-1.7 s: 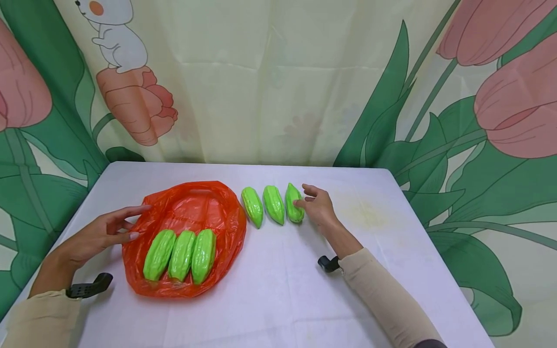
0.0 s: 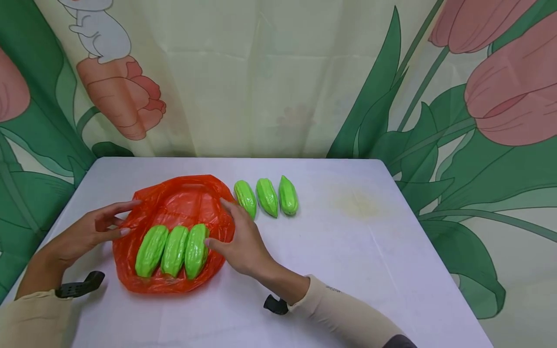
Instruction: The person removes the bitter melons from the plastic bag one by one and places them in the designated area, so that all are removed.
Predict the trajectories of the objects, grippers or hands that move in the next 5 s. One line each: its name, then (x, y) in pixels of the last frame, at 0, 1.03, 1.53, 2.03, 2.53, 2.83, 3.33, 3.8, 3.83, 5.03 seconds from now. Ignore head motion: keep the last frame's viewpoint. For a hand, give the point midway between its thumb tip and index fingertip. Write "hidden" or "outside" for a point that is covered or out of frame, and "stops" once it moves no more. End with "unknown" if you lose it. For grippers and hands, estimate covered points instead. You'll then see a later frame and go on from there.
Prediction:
green bitter melon: (197, 250) (197, 248) (199, 247) (201, 241) (205, 229) (211, 221) (227, 206) (249, 195) (250, 194) (301, 182)
right hand: (214, 219) (193, 241) (198, 243) (201, 237) (205, 223) (213, 215) (230, 200) (253, 190) (255, 189) (306, 178)

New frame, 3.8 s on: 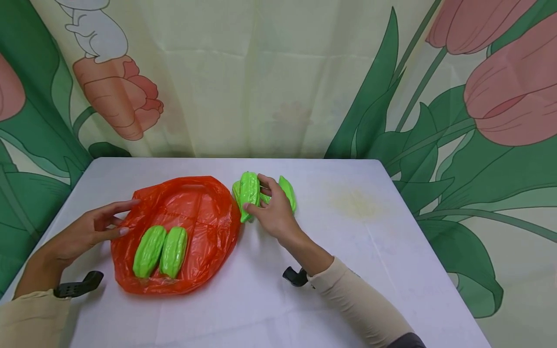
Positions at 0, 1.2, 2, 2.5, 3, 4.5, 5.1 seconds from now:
green bitter melon: (249, 194) (300, 182) (303, 190) stops
right hand: (253, 189) (304, 178) (308, 184) unknown

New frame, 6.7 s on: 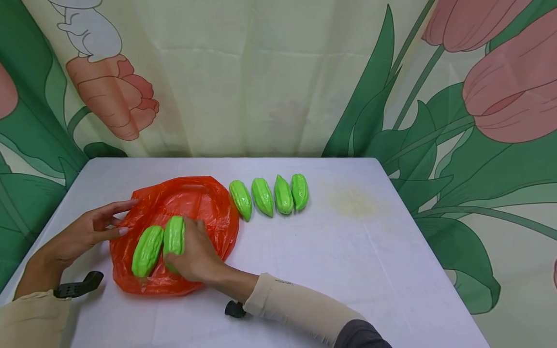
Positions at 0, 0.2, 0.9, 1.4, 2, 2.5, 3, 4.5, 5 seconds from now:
green bitter melon: (174, 242) (176, 235) (196, 215) (218, 202) (249, 188) (273, 180) (293, 176) (316, 190) (315, 192)
right hand: (174, 235) (175, 228) (197, 207) (222, 193) (253, 181) (278, 174) (298, 171) (324, 182) (322, 185)

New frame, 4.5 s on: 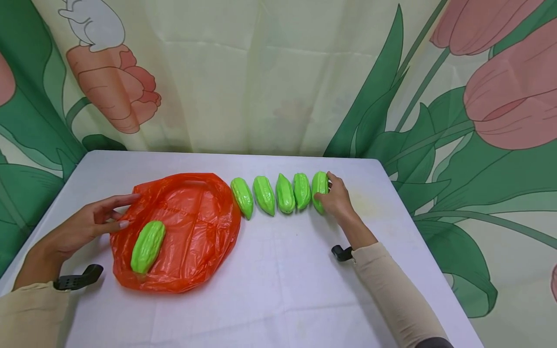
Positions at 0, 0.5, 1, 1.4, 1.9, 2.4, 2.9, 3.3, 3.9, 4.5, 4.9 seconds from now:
right hand: (327, 183) (324, 185) (326, 185) (319, 180) (282, 179) (237, 191) (200, 205) (177, 217) (151, 228) (148, 235) (150, 242)

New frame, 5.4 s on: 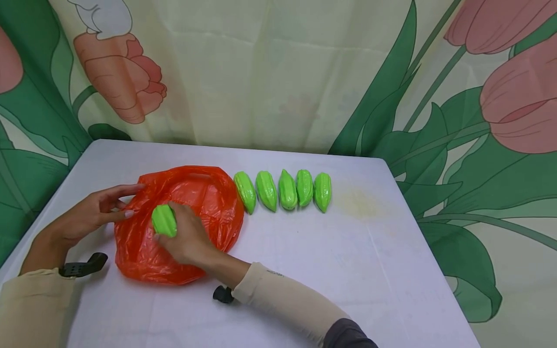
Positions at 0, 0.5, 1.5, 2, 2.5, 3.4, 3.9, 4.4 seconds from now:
green bitter melon: (164, 221) (181, 208) (250, 175) (292, 167) (329, 168) (344, 189) (342, 194) (338, 199)
right hand: (161, 220) (178, 203) (252, 167) (297, 159) (335, 161) (352, 179) (350, 183) (350, 184)

